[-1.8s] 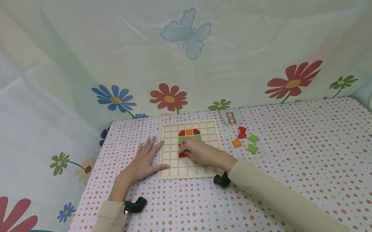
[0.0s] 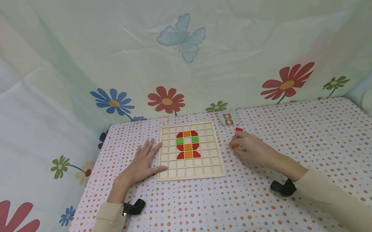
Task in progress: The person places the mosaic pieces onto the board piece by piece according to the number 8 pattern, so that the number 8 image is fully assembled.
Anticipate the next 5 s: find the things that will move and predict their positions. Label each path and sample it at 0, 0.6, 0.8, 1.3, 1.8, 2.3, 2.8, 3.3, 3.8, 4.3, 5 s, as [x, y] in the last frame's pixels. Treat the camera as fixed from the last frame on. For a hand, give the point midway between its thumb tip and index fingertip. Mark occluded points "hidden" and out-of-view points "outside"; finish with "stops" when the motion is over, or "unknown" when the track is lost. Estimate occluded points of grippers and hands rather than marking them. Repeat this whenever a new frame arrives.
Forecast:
green square tile: [249, 149] [249, 149] [250, 148] [251, 149] [247, 150] [196, 155] [181, 162] stops
right hand: [239, 150] [256, 150] [256, 150] [258, 151] [252, 152] [203, 157] [186, 163] [185, 164] [186, 164] [191, 164] [249, 141]

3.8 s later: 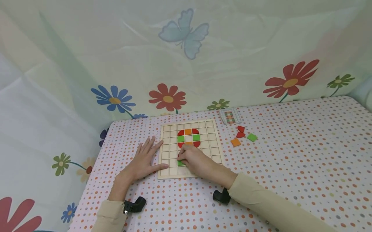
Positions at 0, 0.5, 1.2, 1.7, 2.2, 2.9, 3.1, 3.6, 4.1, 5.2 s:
green square tile: [252, 137] [252, 137] [252, 137] [252, 137] [252, 137] [250, 135] [240, 140] [205, 153] [199, 160] [199, 160]
right hand: [187, 162] [193, 163] [251, 140] [259, 136] [258, 138] [257, 137] [248, 139] [215, 152] [206, 158] [217, 155]

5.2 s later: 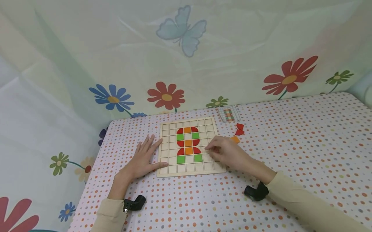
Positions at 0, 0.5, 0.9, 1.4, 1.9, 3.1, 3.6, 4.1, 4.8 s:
orange square tile: [235, 139] [235, 139] [235, 140] [235, 140] [237, 140] [190, 166] stops
right hand: [216, 153] [240, 142] [242, 141] [242, 141] [242, 142] [195, 168] [195, 170] [194, 169] [212, 152]

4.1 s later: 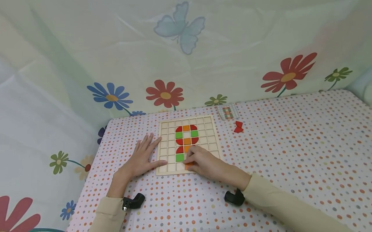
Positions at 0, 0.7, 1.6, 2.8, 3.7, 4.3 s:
red quarter-circle tile: [238, 130] [238, 130] [238, 130] [207, 140] [180, 166] [180, 166]
right hand: [193, 167] [211, 151] [245, 132] [213, 143] [184, 166] [185, 166]

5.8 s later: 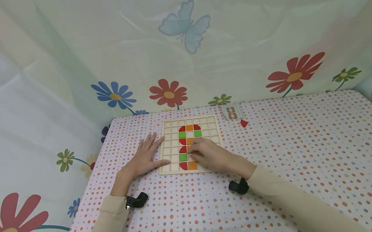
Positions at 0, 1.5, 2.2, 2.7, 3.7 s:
red quarter-circle tile: [244, 123] [243, 122] [214, 146] [207, 157] [200, 164]
right hand: [198, 157] [249, 125] [220, 151] [213, 161] [208, 163]

